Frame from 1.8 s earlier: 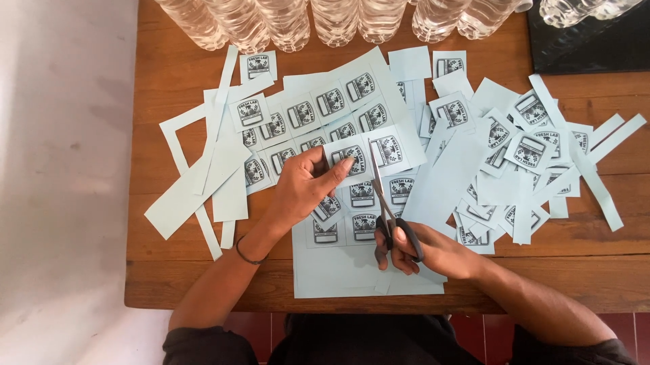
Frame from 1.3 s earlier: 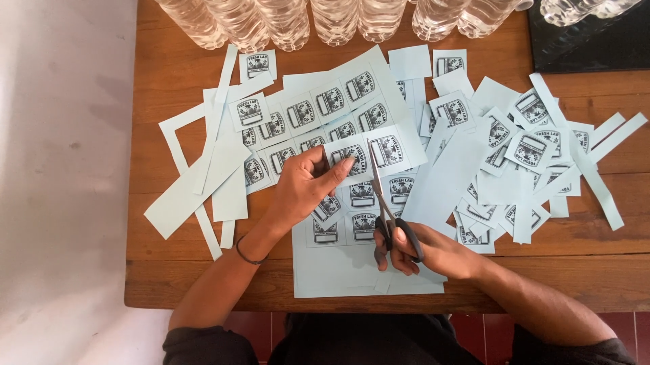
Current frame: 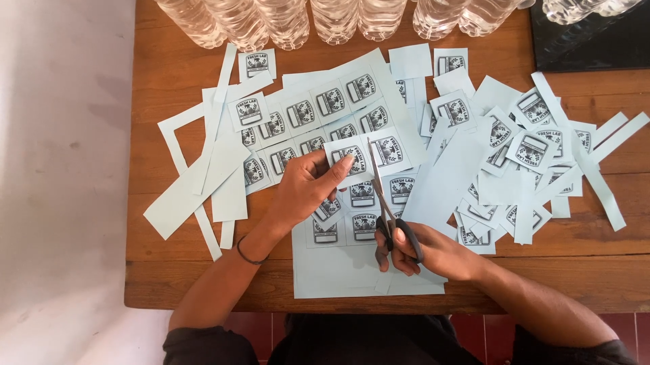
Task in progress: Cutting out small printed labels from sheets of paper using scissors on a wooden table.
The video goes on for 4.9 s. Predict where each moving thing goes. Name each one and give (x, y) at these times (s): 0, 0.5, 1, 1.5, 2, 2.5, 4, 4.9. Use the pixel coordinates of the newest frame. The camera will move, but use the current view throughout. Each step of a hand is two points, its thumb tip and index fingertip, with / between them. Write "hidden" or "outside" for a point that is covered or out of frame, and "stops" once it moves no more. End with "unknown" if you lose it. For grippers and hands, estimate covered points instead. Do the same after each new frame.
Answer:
small square printed label: (348, 161) (348, 162) (347, 163) (348, 166) (350, 169) (353, 175) (357, 182) (359, 187)
small square printed label: (388, 151) (388, 151) (386, 152) (387, 155) (388, 158) (390, 164) (391, 170) (391, 176)
left hand: (351, 161)/(341, 184) (351, 166)/(340, 190) (351, 166)/(339, 189) (351, 169)/(341, 190) (350, 173)/(339, 194) (354, 178)/(340, 198) (353, 185)/(341, 204) (358, 192)/(345, 208)

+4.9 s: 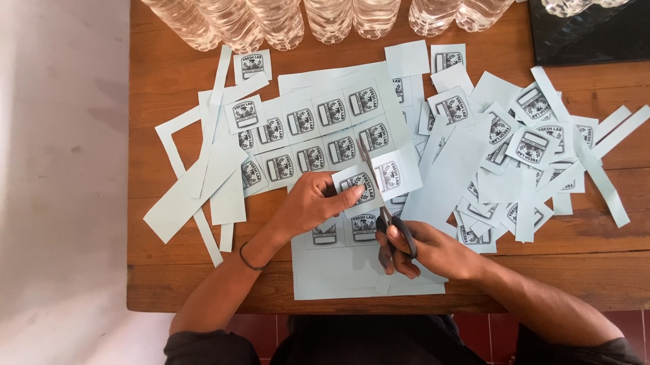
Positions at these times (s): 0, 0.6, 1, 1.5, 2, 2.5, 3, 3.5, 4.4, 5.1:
black-handled scissors: (385, 211) (387, 207) (421, 174) (445, 161) (446, 172) (430, 217) (429, 212) (431, 207) stops
pale blue label sheet cut into strips: (340, 134) (341, 132) (341, 132) (341, 132) (344, 135) (341, 108) (348, 118) (355, 118) stops
small square printed label: (356, 189) (339, 183) (307, 121) stops
small square printed label: (389, 175) (385, 180) (385, 180) (385, 180) (385, 182) (375, 134) (386, 155) (395, 160) stops
left hand: (356, 192)/(344, 209) (343, 189)/(331, 204) (361, 179)/(352, 150) (385, 193)/(371, 159) (382, 177)/(378, 166) (364, 121)/(359, 133) (379, 143)/(368, 156) (387, 150)/(376, 164) (386, 149)/(374, 163) (388, 157)/(378, 170)
right hand: (387, 223)/(382, 253) (389, 221)/(383, 249) (422, 183)/(402, 206) (448, 170)/(418, 192) (443, 182)/(420, 206) (442, 236)/(426, 261) (442, 227)/(423, 257) (443, 219)/(422, 252) (446, 219)/(424, 250) (445, 220)/(427, 251)

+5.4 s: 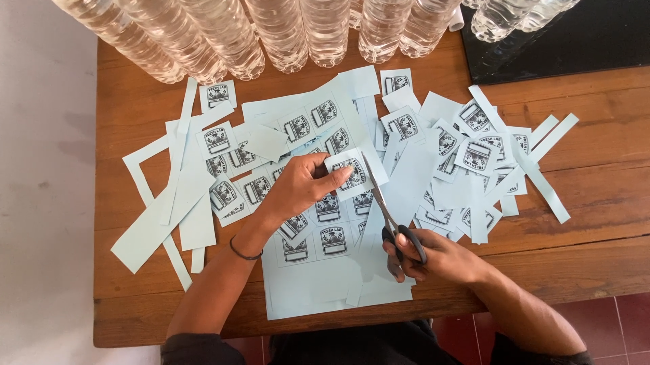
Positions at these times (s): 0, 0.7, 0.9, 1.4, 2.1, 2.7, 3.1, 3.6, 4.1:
pale blue label sheet cut into strips: (312, 139) (312, 142) (313, 144) (314, 146) (314, 147) (316, 149) stops
small square printed label: (349, 173) (351, 179) (352, 181) (354, 185) (354, 186) (356, 191) (358, 193) (360, 197) (362, 199)
left hand: (344, 174)/(338, 185) (347, 181)/(341, 193) (347, 185)/(341, 195) (349, 189)/(344, 197) (350, 190)/(346, 196) (353, 194)/(348, 200) (355, 197)/(349, 203) (357, 201)/(349, 209) (359, 203)/(350, 212)

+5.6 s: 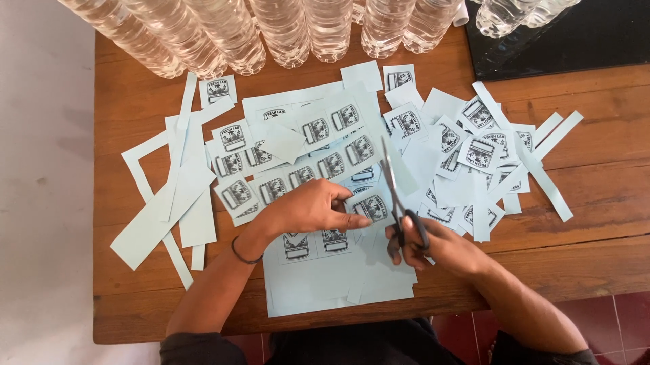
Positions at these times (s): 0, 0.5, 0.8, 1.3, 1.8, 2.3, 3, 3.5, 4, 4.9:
black-handled scissors: (397, 205) (430, 170) (453, 157) (441, 170) (457, 194) (417, 222) (406, 136) (358, 222) (328, 230) (326, 234)
pale blue label sheet cut into strips: (327, 154) (345, 155) (362, 155) (340, 156) (344, 152) (348, 167) (357, 140) (322, 142) (328, 149) (329, 156)
small square printed label: (237, 195) (282, 196) (312, 203) (305, 206) (298, 209) (290, 212) (318, 198) (267, 183) (276, 197) (278, 204)
left hand: (364, 221)/(343, 221) (292, 202)/(277, 185) (284, 204)/(269, 169) (340, 222)/(324, 180) (319, 189)/(298, 168) (317, 186)/(303, 162) (316, 202)/(322, 179) (266, 176)/(268, 183) (274, 192)/(272, 205) (276, 196)/(276, 208)
right hand: (404, 215)/(388, 244) (443, 174)/(410, 202) (473, 166)/(422, 189) (454, 186)/(424, 213) (470, 221)/(464, 254) (412, 271)/(405, 256) (361, 163)/(374, 155) (367, 241)/(361, 261) (338, 242)/(337, 272) (334, 246)/(339, 274)

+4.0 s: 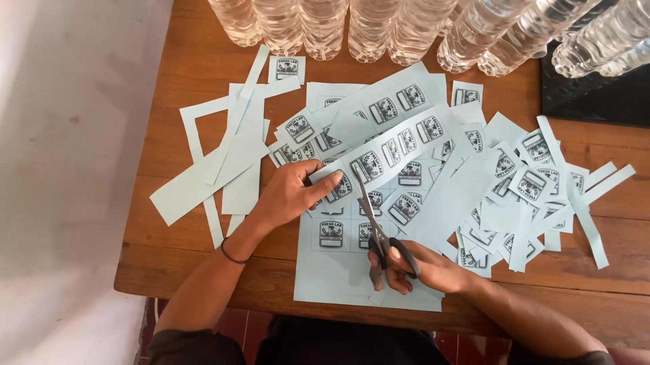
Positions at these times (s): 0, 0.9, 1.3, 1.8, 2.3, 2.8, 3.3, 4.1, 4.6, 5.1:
pale blue label sheet cut into strips: (391, 150) (391, 157) (388, 158) (385, 159) (386, 159) (383, 161) (390, 164) stops
small square printed label: (335, 186) (335, 193) (336, 193) (335, 194) (334, 195) (333, 195) (337, 200) (339, 203) (343, 207) (343, 210)
left hand: (334, 181)/(326, 192) (335, 185)/(328, 197) (337, 185)/(330, 196) (341, 184)/(330, 204) (340, 183)/(328, 205) (342, 179)/(335, 203) (339, 187)/(326, 212) (343, 190)/(327, 216) (344, 194)/(327, 218) (344, 196)/(328, 219)
right hand: (391, 242)/(375, 272) (384, 246)/(376, 275) (383, 245)/(377, 276) (381, 248)/(379, 277) stops

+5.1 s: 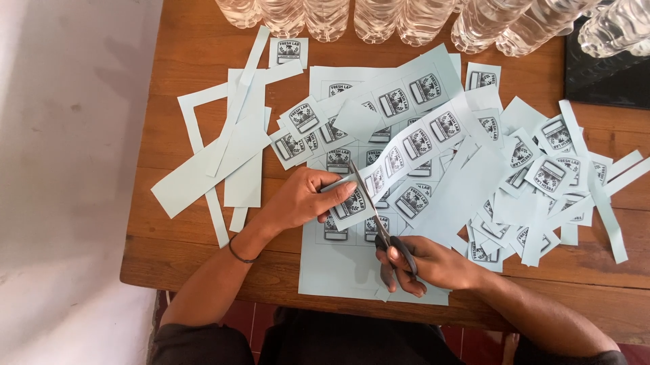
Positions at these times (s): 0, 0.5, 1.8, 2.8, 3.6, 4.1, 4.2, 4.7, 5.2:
black-handled scissors: (381, 229) (380, 229) (396, 218) (467, 166) (453, 221) (361, 244) (360, 255) (349, 237) (354, 241)
pale blue label sheet cut into strips: (396, 158) (396, 158) (407, 132) (411, 168) (386, 192) (357, 181) (348, 169) (363, 187) (372, 210)
small square printed label: (348, 203) (350, 204) hidden (321, 153) stops
left hand: (349, 189)/(332, 212) (352, 192)/(334, 214) (357, 176)/(338, 142) (358, 210)/(353, 193) (346, 211)/(337, 213) (309, 190)/(317, 190) (292, 182)/(304, 181) (314, 203)/(319, 201) (321, 215)/(321, 217)
right hand: (388, 246)/(384, 271) (386, 243)/(381, 268) (394, 229)/(392, 257) (422, 182)/(422, 182) (416, 236)/(413, 220) (372, 262)/(363, 272) (375, 275)/(366, 285) (354, 256)/(344, 256) (358, 259)/(349, 260)

